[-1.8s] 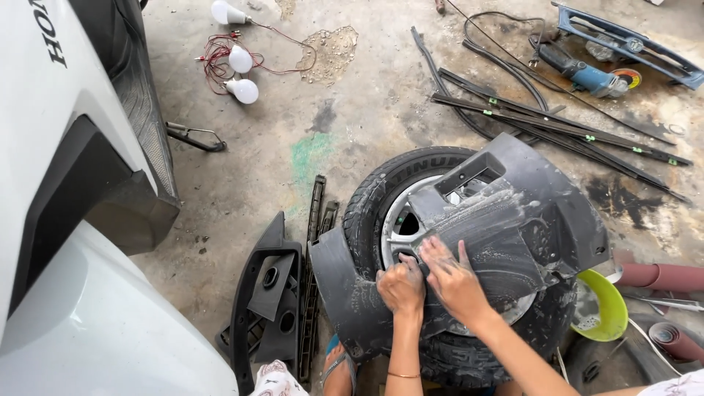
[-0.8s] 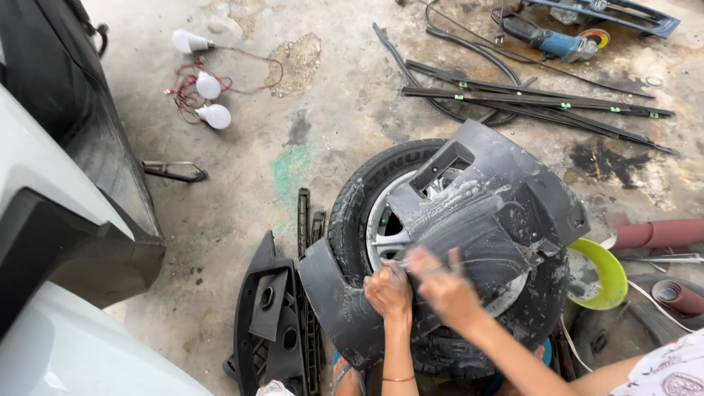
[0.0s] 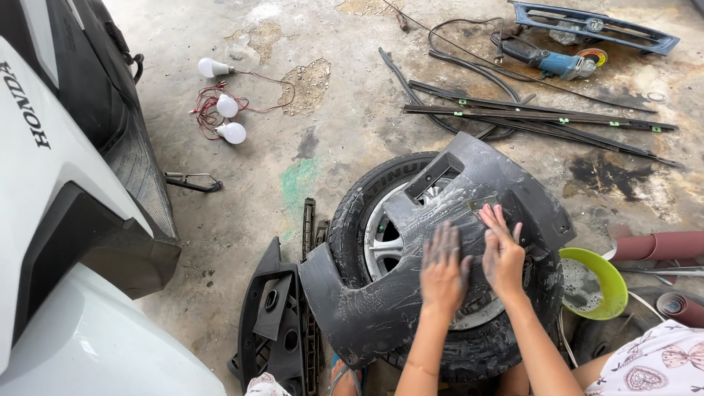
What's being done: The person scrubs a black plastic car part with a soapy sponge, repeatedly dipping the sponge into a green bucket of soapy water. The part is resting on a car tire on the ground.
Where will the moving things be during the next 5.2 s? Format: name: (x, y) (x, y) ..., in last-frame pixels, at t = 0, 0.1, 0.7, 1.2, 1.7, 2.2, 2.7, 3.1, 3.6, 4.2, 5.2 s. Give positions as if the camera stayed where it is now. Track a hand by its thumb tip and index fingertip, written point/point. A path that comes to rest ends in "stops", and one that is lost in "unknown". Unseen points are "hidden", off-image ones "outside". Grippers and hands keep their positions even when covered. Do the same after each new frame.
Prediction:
black plastic car panel: (453, 246) (453, 246) (449, 247) (439, 251) (454, 254) (460, 245) (459, 240) (457, 240) (451, 236) (442, 241) (440, 236)
small grey sanding sponge: (484, 212) (479, 213) (407, 253) (469, 212) (414, 268) (448, 236) (450, 217) (419, 235) (418, 230) (385, 244) (379, 251)
left hand: (473, 256)/(457, 230) (440, 262)/(422, 237) (380, 275)/(381, 277) (381, 275)/(381, 277) (399, 258)/(406, 244) (463, 235)/(450, 220) (463, 230)/(459, 211) (434, 242)/(431, 226) (436, 234)/(430, 218) (392, 249)/(386, 238) (371, 262)/(374, 269)
right hand: (488, 231)/(479, 211) (473, 235)/(471, 212) (406, 270)/(397, 249) (460, 231)/(462, 205) (426, 269)/(416, 255) (487, 250)/(508, 239) (495, 247)/(502, 248) (492, 245)/(499, 246) (490, 245)/(498, 246) (476, 256)/(489, 243) (400, 269)/(367, 249)

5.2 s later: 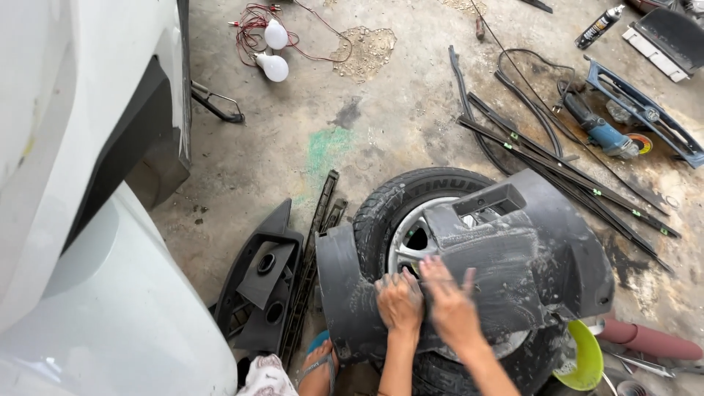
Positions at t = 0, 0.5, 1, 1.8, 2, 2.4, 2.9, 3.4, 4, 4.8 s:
black plastic car panel: (484, 270) (478, 267) (482, 266) (477, 265) (480, 266) (476, 264) (479, 265) (480, 262) (470, 263) (480, 279)
small grey sanding sponge: (431, 268) (514, 244) (442, 263) (514, 238) (453, 262) (492, 247) (470, 254) (501, 250) (476, 311) (548, 344)
left hand: (405, 271)/(400, 278) (406, 269)/(403, 281) (405, 270)/(402, 280) (402, 268)/(399, 281) (403, 269)/(402, 281) (402, 269)/(401, 282) (402, 267)/(401, 281) (402, 268)/(402, 282) (404, 267)/(398, 281) (464, 251)/(439, 260)
right hand: (446, 294)/(421, 262) (499, 253)/(511, 234) (449, 282)/(428, 257) (506, 266)/(511, 230) (466, 283)/(442, 257) (497, 273)/(471, 239) (477, 281)/(458, 242) (506, 264)/(492, 231) (487, 346)/(475, 311) (529, 361)/(559, 338)

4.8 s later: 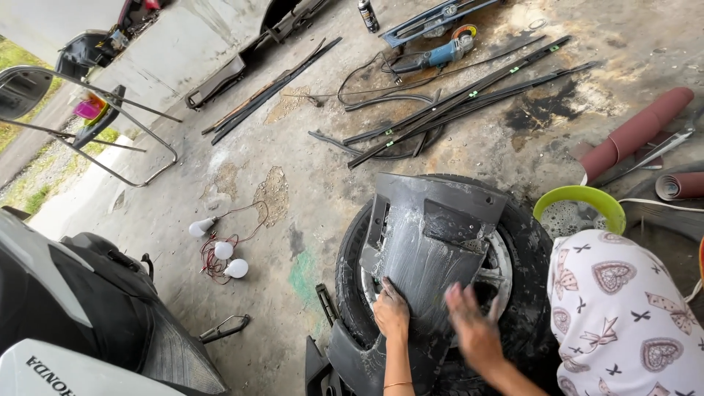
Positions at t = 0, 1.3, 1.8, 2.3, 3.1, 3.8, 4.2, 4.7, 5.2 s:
black plastic car panel: (424, 275) (417, 273) (414, 281) (416, 276) (415, 278) (419, 256) stops
small grey sanding sponge: (456, 296) (426, 295) (415, 244) (393, 276) (422, 253) (478, 275) (462, 281) (471, 277) (456, 290)
left hand: (384, 280)/(392, 293) (377, 288)/(393, 310) (372, 286)/(378, 288) (378, 281)/(378, 300) (377, 283)/(379, 301) (426, 265)/(394, 262) (411, 278)/(384, 275) (411, 286)/(381, 278) (411, 319)/(378, 316)
right hand: (467, 315)/(449, 290) (446, 317)/(415, 294) (413, 263)/(408, 237) (394, 296)/(381, 276) (421, 269)/(414, 246) (484, 285)/(478, 283) (469, 290)/(464, 283) (477, 282)/(475, 288) (462, 294)/(460, 290)

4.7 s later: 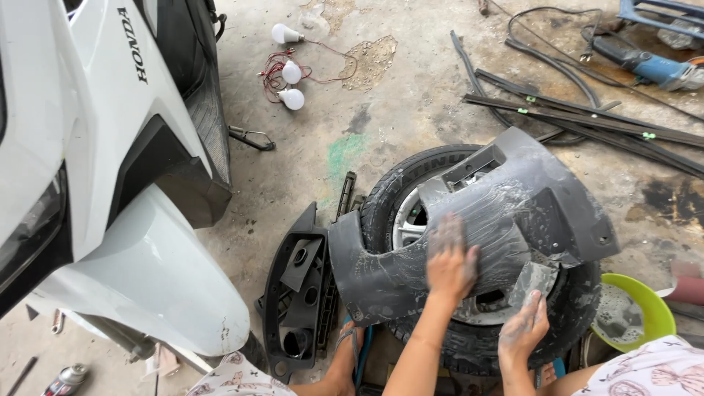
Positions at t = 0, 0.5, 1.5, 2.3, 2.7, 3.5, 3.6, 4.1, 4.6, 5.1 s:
small grey sanding sponge: (533, 284) (515, 282) (435, 241) (434, 240) (458, 246) (493, 254) (502, 253) (496, 256) (521, 268) (516, 273)
left hand: (477, 246)/(457, 218) (444, 267)/(421, 242) (361, 225)/(345, 220) (347, 234)/(333, 227) (407, 244)/(386, 230) (437, 275)/(414, 253) (482, 272)/(461, 243) (351, 286)/(329, 276) (491, 245)/(471, 217) (449, 259)/(425, 238)
right hand: (540, 293)/(523, 293) (523, 291)/(514, 284) (427, 259)/(433, 236) (431, 256)/(432, 236) (453, 256)/(459, 239) (493, 266)/(496, 252) (503, 268)/(516, 262) (497, 270)/(499, 257) (530, 273)/(539, 261) (528, 277)/(525, 265)

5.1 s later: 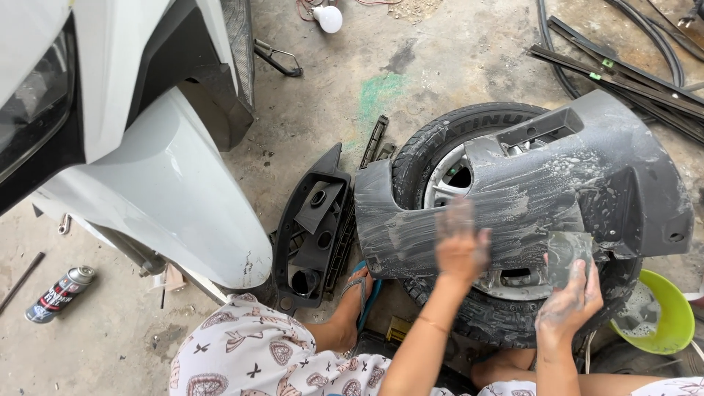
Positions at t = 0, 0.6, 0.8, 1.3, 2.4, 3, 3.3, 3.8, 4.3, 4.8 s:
black plastic car panel: (526, 198) (526, 198) (526, 198) (526, 198) (521, 207) (524, 208) (520, 210) (519, 211) stops
small grey sanding sponge: (569, 255) (577, 251) (564, 253) (582, 267) (530, 204) (483, 220) (481, 218) (492, 208) (525, 205) (548, 207)
left hand: (488, 227)/(468, 200) (485, 232)/(468, 202) (499, 238)/(469, 204) (534, 243)/(501, 202) (436, 199)/(430, 215) (436, 201)/(431, 212) (435, 201)/(429, 212) (433, 201)/(430, 208) (431, 202)/(430, 213) (431, 201)/(429, 214)
right hand: (583, 262)/(579, 248) (589, 260)/(603, 250) (574, 260)/(585, 248) (593, 275)/(602, 260) (525, 235)/(520, 193) (496, 246)/(475, 212) (501, 250)/(474, 214) (496, 231)/(488, 200) (520, 225)/(515, 193) (537, 224)/(539, 199)

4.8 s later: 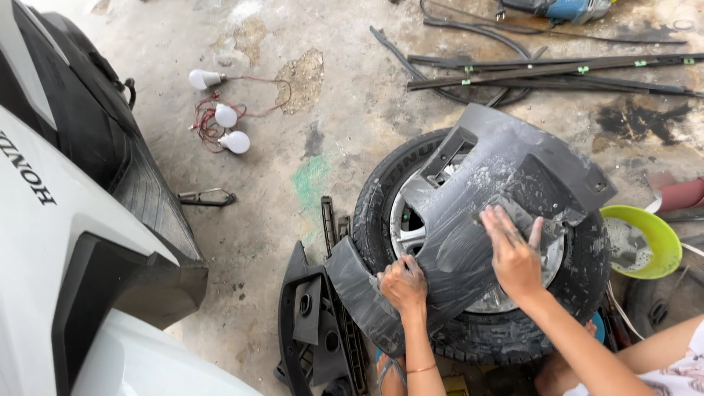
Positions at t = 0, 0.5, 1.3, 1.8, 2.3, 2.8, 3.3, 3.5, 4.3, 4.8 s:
small grey sanding sponge: (494, 217) (474, 233) (453, 263) (521, 215) (550, 208) (473, 226) (442, 259) (501, 204) (468, 265) (466, 230)
left hand: (402, 258)/(407, 269) (402, 259)/(407, 271) (402, 258)/(403, 266) (490, 262)/(453, 246) (472, 256)/(448, 238) (404, 265)/(403, 264) (395, 256)/(398, 273) stops
right hand: (496, 234)/(482, 215) (486, 246)/(461, 229) (494, 269)/(443, 264) (518, 235)/(513, 212) (541, 232)/(546, 203) (482, 253)/(462, 217) (483, 276)/(436, 253) (498, 226)/(491, 198) (471, 284)/(455, 262) (465, 244)/(457, 231)

